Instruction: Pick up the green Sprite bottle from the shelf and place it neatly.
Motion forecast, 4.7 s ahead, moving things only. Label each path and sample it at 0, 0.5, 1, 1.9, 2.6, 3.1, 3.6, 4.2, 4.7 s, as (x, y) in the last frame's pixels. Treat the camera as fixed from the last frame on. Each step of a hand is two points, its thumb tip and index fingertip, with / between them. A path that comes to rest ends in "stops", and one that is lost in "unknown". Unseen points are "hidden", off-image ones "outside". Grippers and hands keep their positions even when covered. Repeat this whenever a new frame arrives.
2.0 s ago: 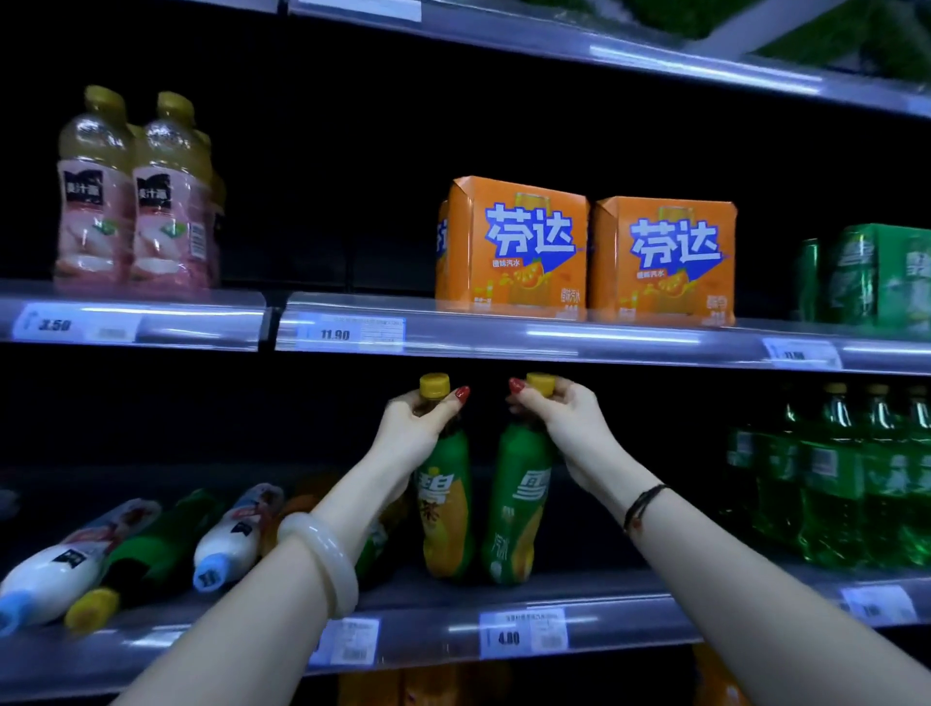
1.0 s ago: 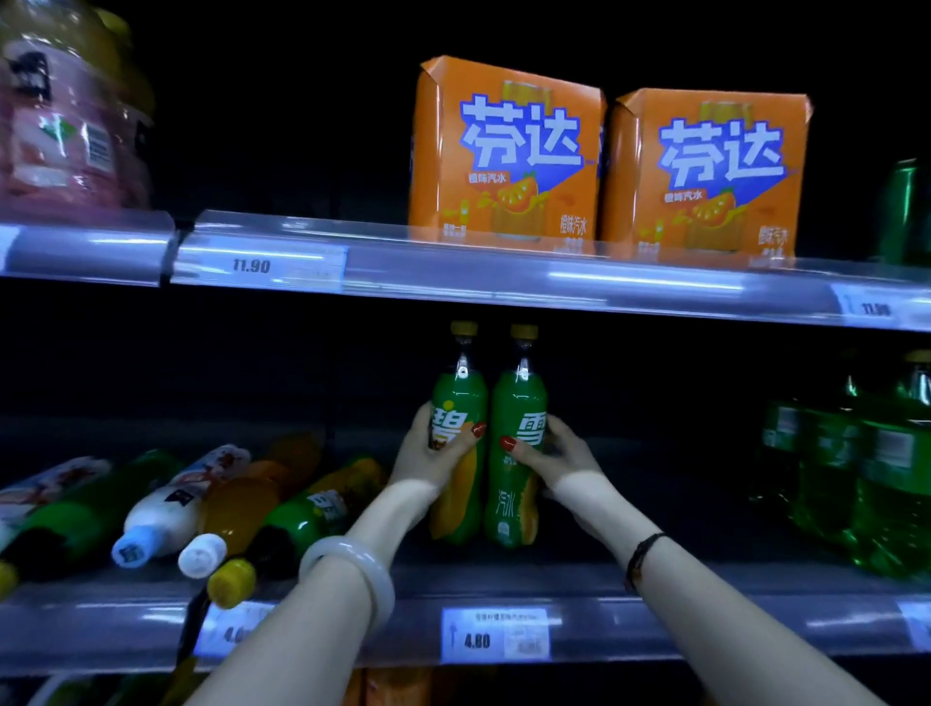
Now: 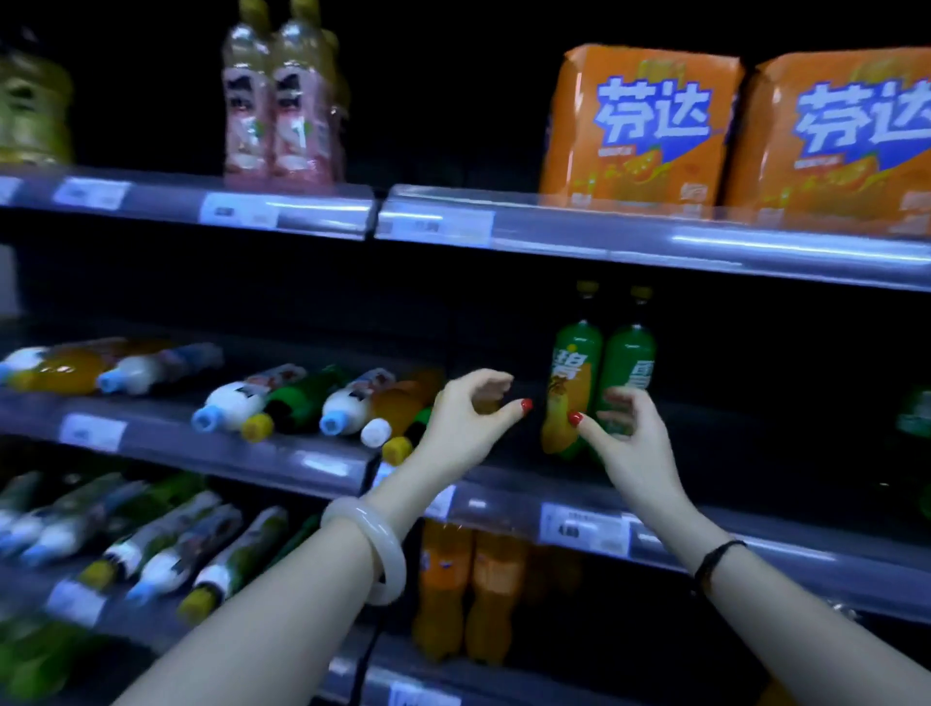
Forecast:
green Sprite bottle with yellow cap: hidden (277, 572) (277, 572) (277, 572) (279, 544) (243, 551) (259, 499) (548, 386) (571, 384)
green Sprite bottle with yellow cap: hidden (320, 571) (320, 571) (320, 571) (326, 554) (287, 563) (334, 539) (650, 390) (632, 395)
left hand: (524, 402)/(513, 378) (301, 532)/(300, 505) (193, 582)/(215, 535) (259, 617)/(292, 567) (285, 540)/(293, 478) (242, 569)/(258, 523) (271, 512)/(292, 446) (576, 394)/(555, 343) (601, 370)/(572, 333)
right hand: (573, 415)/(598, 390) (340, 531)/(362, 499) (240, 590)/(269, 553) (273, 617)/(296, 564) (296, 550)/(334, 501) (264, 563)/(286, 524) (293, 515)/(365, 468) (638, 375)/(668, 335) (621, 371)/(655, 334)

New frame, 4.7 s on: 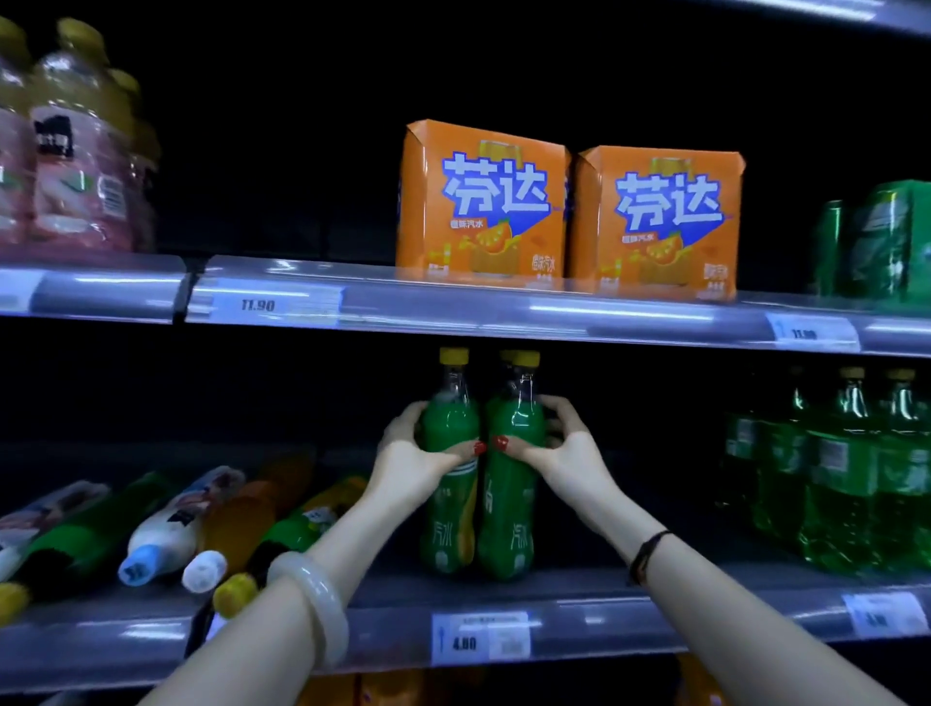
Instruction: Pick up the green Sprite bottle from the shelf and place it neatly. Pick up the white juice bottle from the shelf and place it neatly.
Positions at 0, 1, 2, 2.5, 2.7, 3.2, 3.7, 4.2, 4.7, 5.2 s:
green Sprite bottle with yellow cap: (449, 466) (439, 482) hidden hidden hidden hidden hidden hidden hidden hidden
left hand: (478, 446)/(444, 406) (351, 606)/(340, 579) outside outside outside outside outside outside outside outside
right hand: (498, 444)/(526, 400) (439, 518)/(468, 473) outside outside outside outside outside outside outside outside

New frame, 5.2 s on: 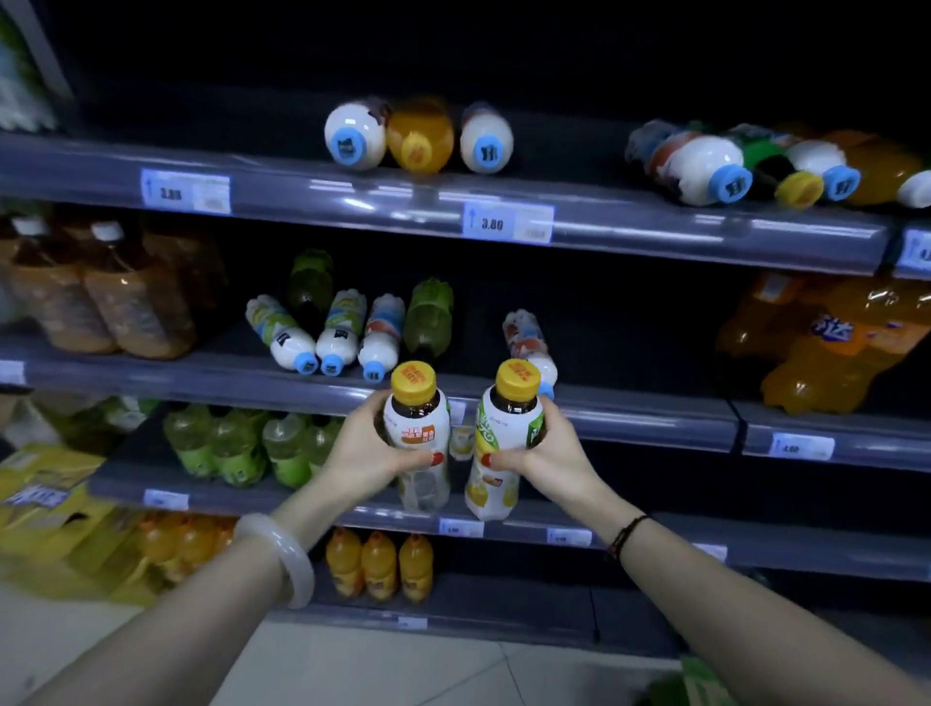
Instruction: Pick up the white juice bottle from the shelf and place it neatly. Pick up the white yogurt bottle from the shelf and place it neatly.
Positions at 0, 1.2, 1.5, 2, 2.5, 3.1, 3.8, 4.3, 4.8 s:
white juice bottle with yellow cap: (419, 440) (449, 461) stops
white juice bottle with yellow cap: (505, 443) (480, 470) stops
white yogurt bottle with red and blue label: (529, 349) (529, 349) (529, 349) (529, 349) (529, 349) (529, 349) (524, 349) (507, 330) (507, 334)
white yogurt bottle with red and blue label: (381, 336) (381, 336) (381, 336) (381, 336) (381, 336) (381, 336) (382, 333) (392, 321) (398, 323)
left hand: (434, 460)/(418, 405) (457, 464)/(445, 436) (460, 461)/(451, 435) (434, 478)/(432, 459) (408, 413)/(406, 376) (389, 381)/(375, 331) (391, 349)/(383, 324) (396, 283)/(385, 272) (406, 328)/(389, 292)
right hand: (489, 463)/(504, 409) (467, 470)/(486, 447) (476, 467)/(489, 444) (450, 489)/(465, 481) (442, 409)/(460, 378) (499, 381)/(538, 348) (523, 361)/(558, 332) (499, 296)/(510, 293) (480, 339)/(509, 314)

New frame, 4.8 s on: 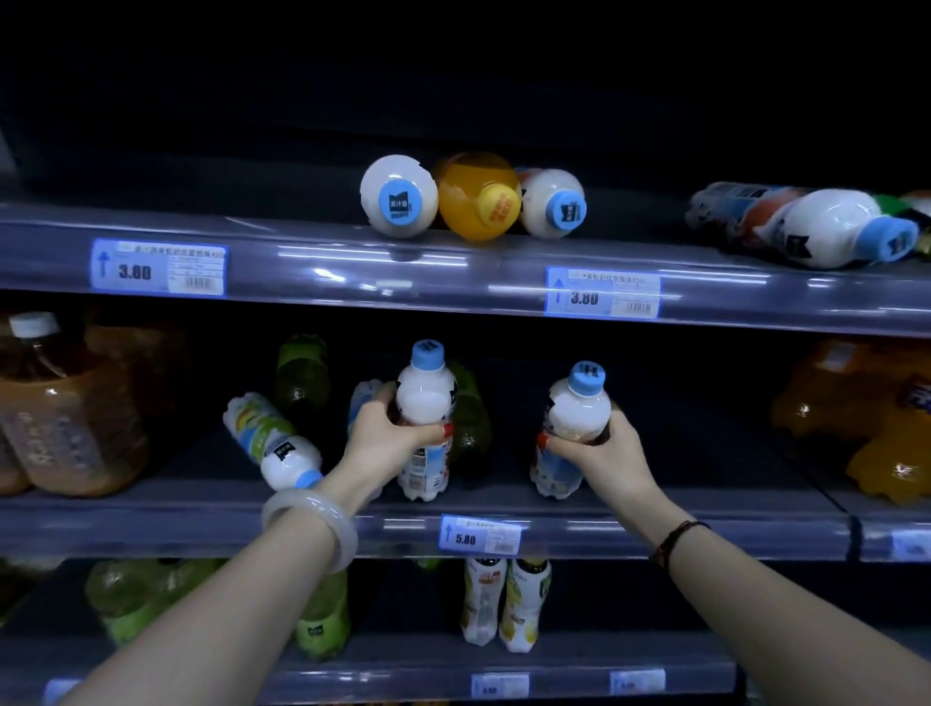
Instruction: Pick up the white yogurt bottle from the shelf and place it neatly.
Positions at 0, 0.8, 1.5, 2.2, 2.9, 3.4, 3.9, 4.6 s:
white yogurt bottle with red and blue label: (570, 431) (483, 259) outside outside outside stops
white yogurt bottle with red and blue label: (425, 422) (259, 260) outside outside outside stops
white yogurt bottle with green and blue label: (272, 441) (272, 441) (272, 441) (272, 441) (272, 441) (272, 441) (279, 444) (270, 417)
white yogurt bottle with green and blue label: (362, 408) (362, 408) (362, 408) (362, 408) (362, 408) (362, 408) (362, 436) (375, 420)
left hand: (446, 433)/(420, 387) (286, 272)/(241, 142) outside outside outside (234, 503)/(210, 420) (309, 507)/(315, 436) (259, 382)/(262, 379)
right hand: (543, 441)/(571, 405) (423, 217)/(445, 132) outside outside outside (305, 467)/(335, 429) (333, 469)/(383, 430) (365, 396)/(382, 381)

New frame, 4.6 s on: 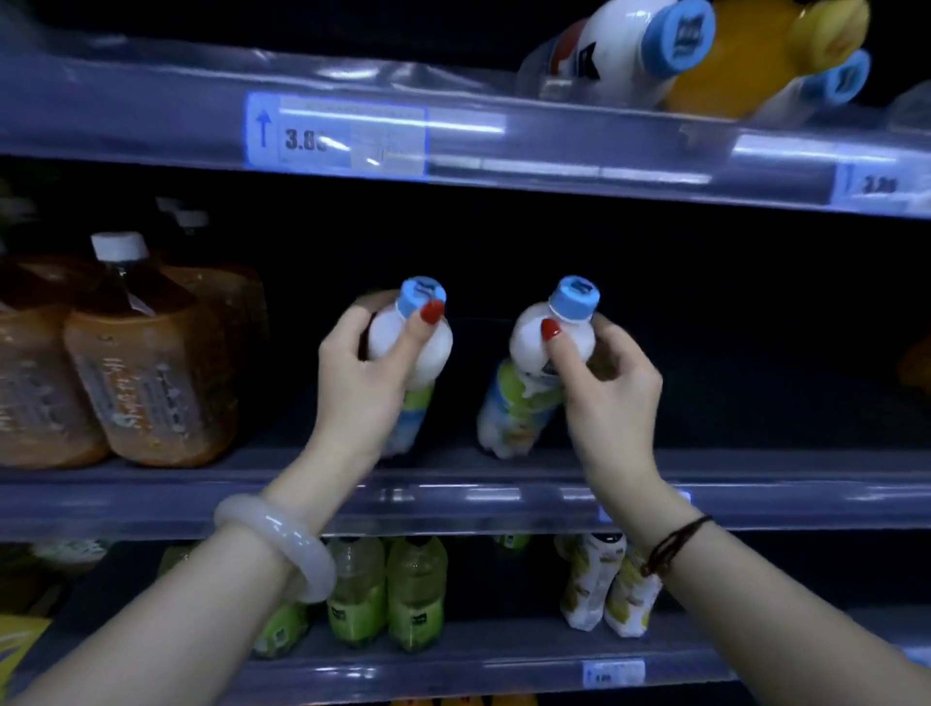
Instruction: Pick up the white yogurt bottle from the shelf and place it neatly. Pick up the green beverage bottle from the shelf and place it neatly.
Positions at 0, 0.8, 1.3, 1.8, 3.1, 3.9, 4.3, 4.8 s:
white yogurt bottle with green and blue label: (407, 367) (406, 368) (380, 355) outside outside stops
white yogurt bottle with green and blue label: (537, 368) (535, 370) (607, 342) outside outside stops
pale green beverage bottle with black cap: (384, 328) (384, 328) (384, 328) (384, 328) (384, 328) (384, 328) (384, 328) (400, 341)
left hand: (439, 309)/(426, 311) (450, 377)/(422, 345) (457, 372)/(400, 283) unknown
right hand: (551, 332)/(559, 317) (509, 385)/(524, 351) (610, 388)/(585, 295) unknown

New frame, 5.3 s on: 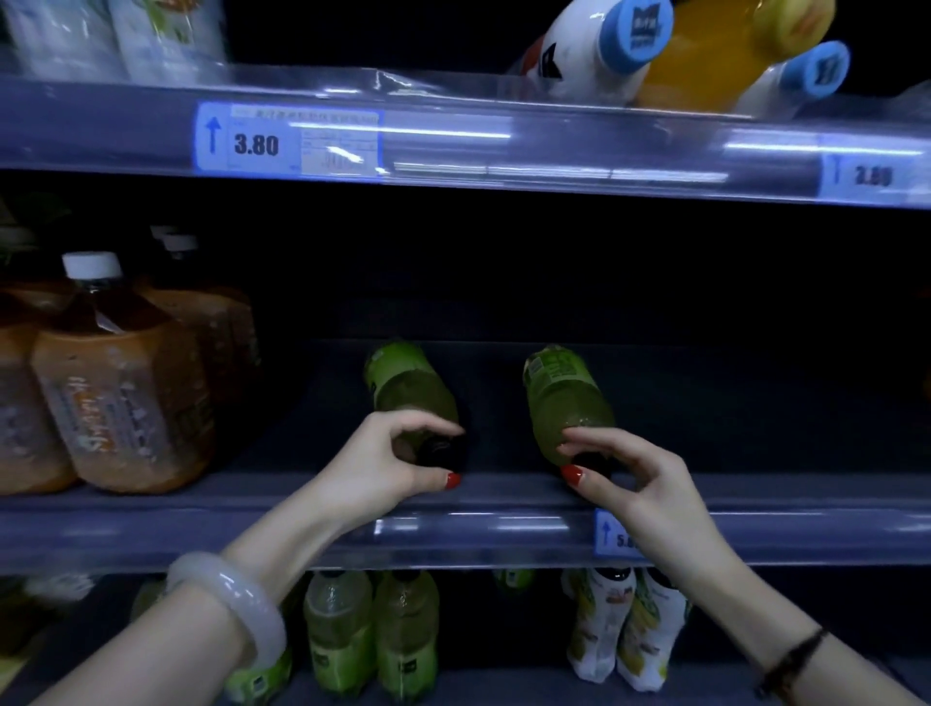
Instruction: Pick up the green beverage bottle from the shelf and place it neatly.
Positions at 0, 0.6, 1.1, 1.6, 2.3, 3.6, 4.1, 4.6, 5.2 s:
pale green beverage bottle with black cap: (413, 400) (417, 396) (459, 393) (455, 389) (460, 390) (487, 647) (476, 619) (473, 623) (477, 637)
pale green beverage bottle with black cap: (570, 408) (550, 409) (564, 390) (554, 391) (569, 396) (559, 630) (540, 594) (536, 592) (536, 601)
left hand: (458, 478)/(469, 427) (453, 465)/(472, 424) (481, 271)/(471, 248) (491, 365)/(451, 297) (505, 420)/(450, 340) (525, 676)/(465, 598) (509, 634)/(443, 583) (506, 635)/(437, 587) (510, 633)/(444, 612)
right hand: (568, 473)/(559, 436) (551, 475)/(534, 414) (592, 282)/(583, 247) (521, 374)/(574, 289) (536, 424)/(591, 348) (530, 699)/(576, 621) (523, 624)/(559, 584) (519, 628)/(557, 590) (536, 637)/(565, 606)

